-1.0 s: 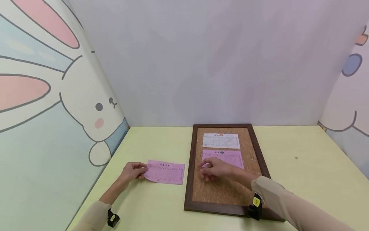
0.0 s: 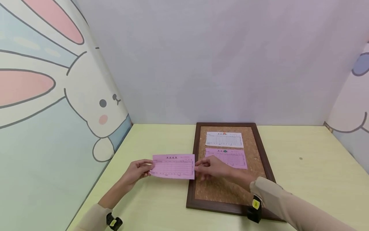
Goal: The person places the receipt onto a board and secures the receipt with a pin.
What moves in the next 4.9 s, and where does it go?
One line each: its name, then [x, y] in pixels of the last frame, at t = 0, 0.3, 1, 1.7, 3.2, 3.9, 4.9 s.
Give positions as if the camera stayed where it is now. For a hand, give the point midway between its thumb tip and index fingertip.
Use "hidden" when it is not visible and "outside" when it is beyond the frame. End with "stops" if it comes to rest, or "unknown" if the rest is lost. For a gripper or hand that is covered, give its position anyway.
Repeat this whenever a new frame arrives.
pink paper receipt: [173, 166] [179, 169] [201, 168] [218, 166] [226, 183] stops
left hand: [152, 167] [157, 168] [179, 170] [196, 167] [203, 180] [206, 184] [206, 185]
right hand: [195, 171] [200, 173] [222, 168] [240, 165] [249, 184] [280, 158] unknown

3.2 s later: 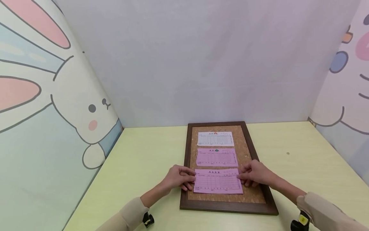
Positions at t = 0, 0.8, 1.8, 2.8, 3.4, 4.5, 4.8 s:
small push pin: [288, 153] hidden hidden [274, 155] hidden [230, 163] [220, 171]
right hand: [240, 181] [269, 154] unknown

